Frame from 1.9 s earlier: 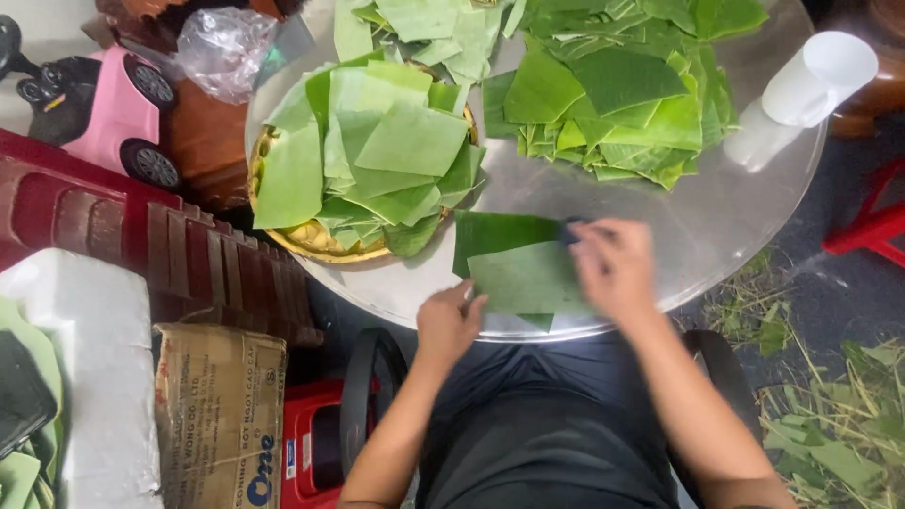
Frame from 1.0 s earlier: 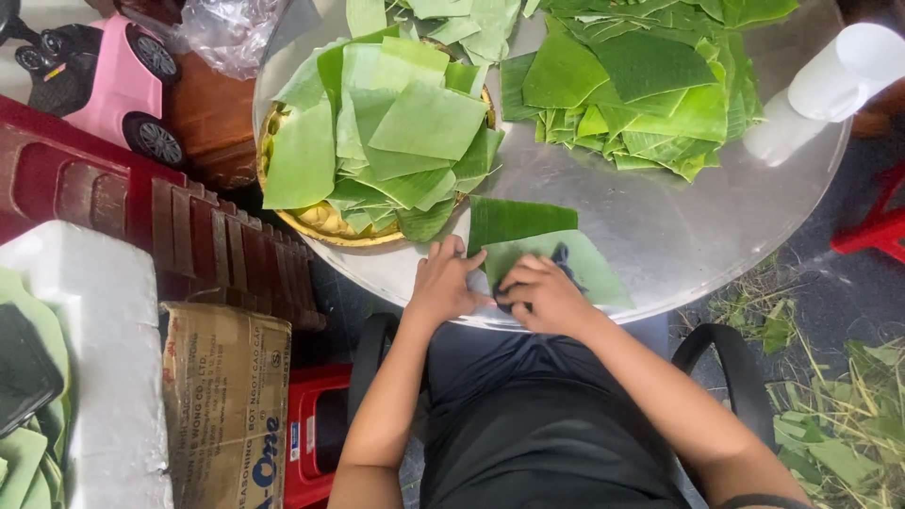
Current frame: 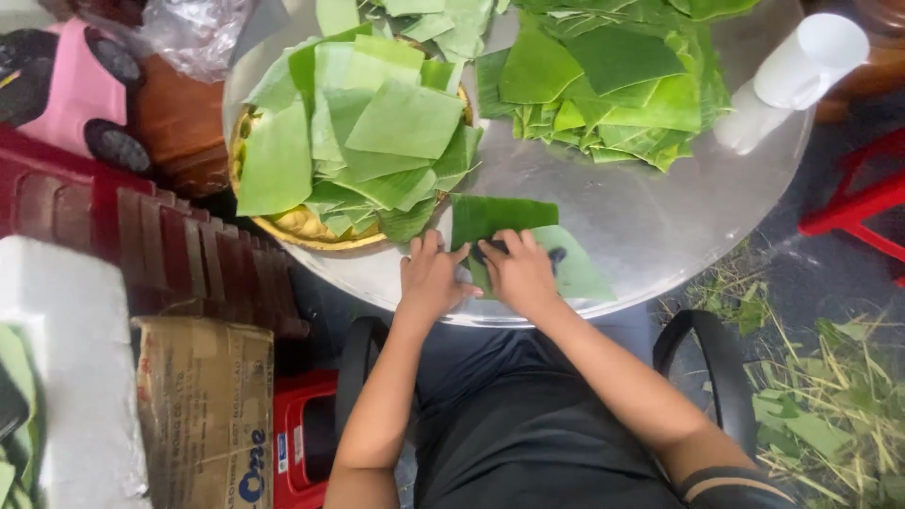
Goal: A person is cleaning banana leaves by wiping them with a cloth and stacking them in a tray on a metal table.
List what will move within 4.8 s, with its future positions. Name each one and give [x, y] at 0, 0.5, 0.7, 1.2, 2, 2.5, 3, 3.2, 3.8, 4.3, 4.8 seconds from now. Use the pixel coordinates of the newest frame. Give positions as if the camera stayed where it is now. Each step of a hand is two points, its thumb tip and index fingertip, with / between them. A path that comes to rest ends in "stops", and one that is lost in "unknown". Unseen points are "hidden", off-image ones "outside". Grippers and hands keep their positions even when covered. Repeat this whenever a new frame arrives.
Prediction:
dark wiping cloth: [506, 254] [504, 259] [568, 234] [526, 238] [494, 271] [515, 225] [596, 227] [518, 227] [543, 225] [590, 246] [515, 233]
pale green oblong banana leaf piece: [556, 266] [554, 265] [519, 263] [510, 268] [544, 268] [513, 269] [527, 262] [516, 273] [514, 266] [525, 263] [516, 272]
right hand: [494, 260]/[486, 244] [493, 267]/[485, 249] [556, 246]/[551, 228] [518, 254]/[512, 237] [487, 269]/[488, 258] [511, 238]/[505, 228] [588, 240]/[585, 225] [510, 228]/[509, 219] [538, 245]/[531, 231] [584, 263]/[579, 241] [514, 247]/[506, 227]

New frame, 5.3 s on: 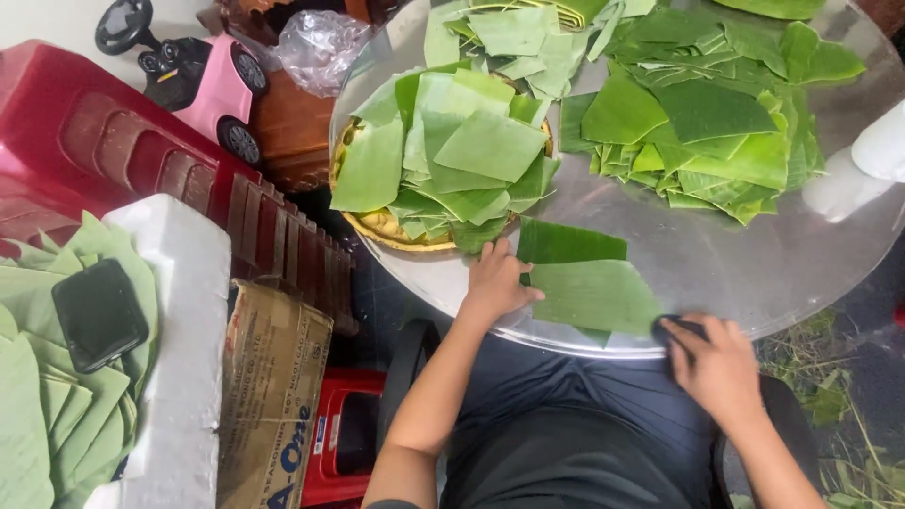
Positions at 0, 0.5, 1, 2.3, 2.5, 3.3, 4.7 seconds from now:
dark wiping cloth: [682, 331] [703, 313] [686, 290] [609, 252] [615, 245] hidden [686, 286]
pale green oblong banana leaf piece: [591, 296] [596, 297] [553, 265] [556, 270] [561, 268] [568, 260] [403, 154]
angular banana leaf piece with dark green face: [567, 245] [567, 245] [567, 245] [567, 245] [567, 245] [567, 245] [574, 275]
left hand: [542, 296]/[528, 266] [540, 284]/[534, 271] [511, 290]/[500, 261] [574, 296]/[565, 250] [574, 296]/[565, 250] [576, 298]/[545, 244] [550, 296]/[537, 279]
right hand: [675, 345]/[666, 323] [700, 310]/[697, 294] [681, 292]/[674, 277] [588, 264]/[576, 262] [595, 264]/[582, 257] [625, 286]/[613, 279] [680, 285]/[681, 263]

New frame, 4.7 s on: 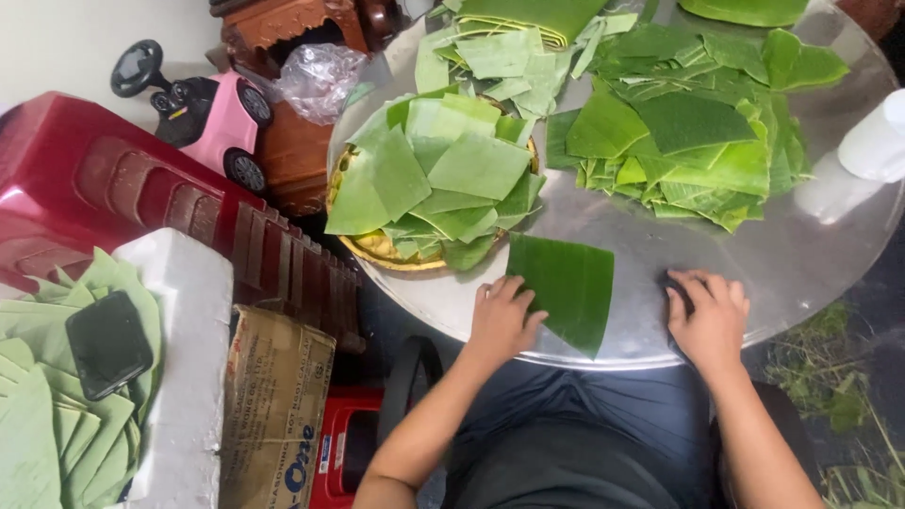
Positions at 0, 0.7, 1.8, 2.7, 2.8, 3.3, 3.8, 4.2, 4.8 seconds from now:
dark wiping cloth: [680, 296] [514, 286] [525, 283] [607, 247] [608, 245] [676, 253] [697, 263] [704, 266] [522, 272]
angular banana leaf piece with dark green face: [564, 288] [575, 281] [577, 278] [556, 284] [558, 283] [560, 283] [620, 258] [588, 281] [596, 278]
left hand: [542, 310]/[530, 294] [515, 312]/[510, 305] [510, 311]/[512, 302] [572, 352]/[572, 338] [592, 366]/[591, 348] [586, 379]/[592, 348] [595, 283]/[613, 263] [511, 282]/[510, 263] [512, 307]/[510, 295]
right hand: [674, 295]/[673, 273] [513, 289]/[505, 278] [519, 293]/[510, 281] [598, 255]/[602, 242] [600, 255]/[603, 243] [673, 256]/[679, 236] [697, 266]/[704, 252] [706, 258]/[713, 247] [520, 282]/[509, 272]

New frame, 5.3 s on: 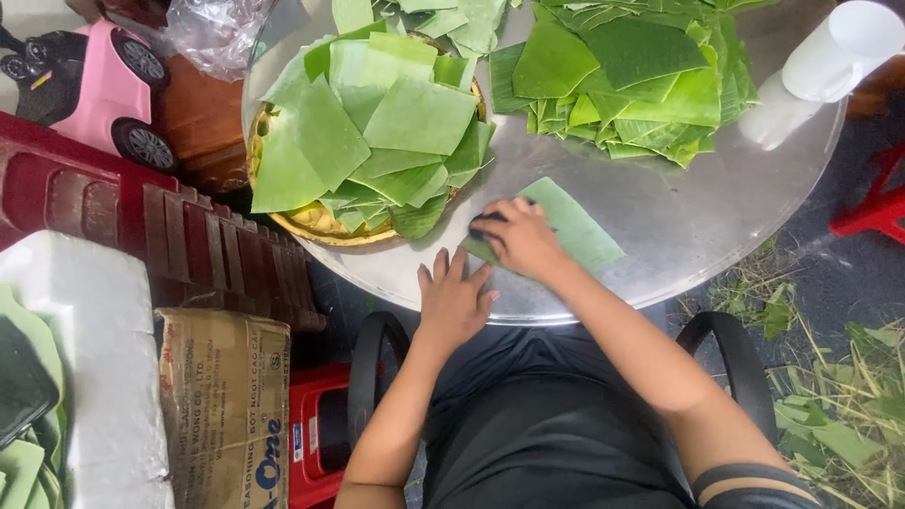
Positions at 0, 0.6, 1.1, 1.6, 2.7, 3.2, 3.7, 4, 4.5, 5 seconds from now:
dark wiping cloth: [488, 226] [496, 239] [538, 183] [530, 255] [695, 241] [679, 250] [674, 247] [675, 248] [667, 248] [665, 245]
angular banana leaf piece with dark green face: [560, 230] [557, 229] [533, 243] [540, 229] [550, 236] [422, 120] [311, 142] [302, 155] stops
left hand: [494, 295]/[490, 270] [490, 293]/[490, 270] [482, 293]/[488, 272] [480, 291]/[490, 272] [487, 234]/[476, 234] [352, 155]/[361, 130] [279, 170]/[263, 168] [505, 115]/[497, 97] [563, 128]/[611, 59] [643, 109]/[643, 57]
right hand: [487, 234]/[477, 225] [501, 239]/[486, 232] [527, 202]/[522, 193] [534, 257]/[520, 250] [688, 240]/[686, 225] [674, 245]/[670, 230] [669, 242]/[665, 227] [666, 242]/[661, 225] [660, 245]/[654, 230] [661, 244]/[652, 231]

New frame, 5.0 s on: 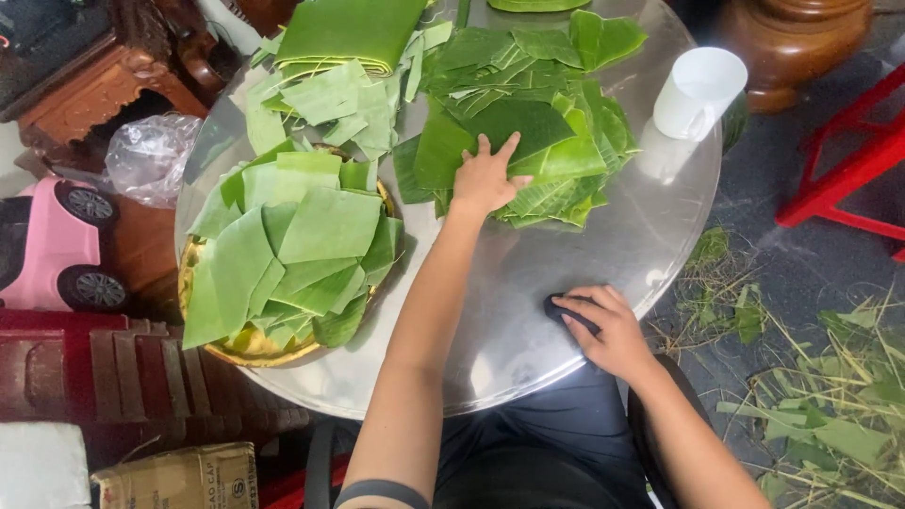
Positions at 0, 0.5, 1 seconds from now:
left hand: [526, 181]/[516, 135] [522, 169]/[512, 140] [492, 92]/[509, 48]

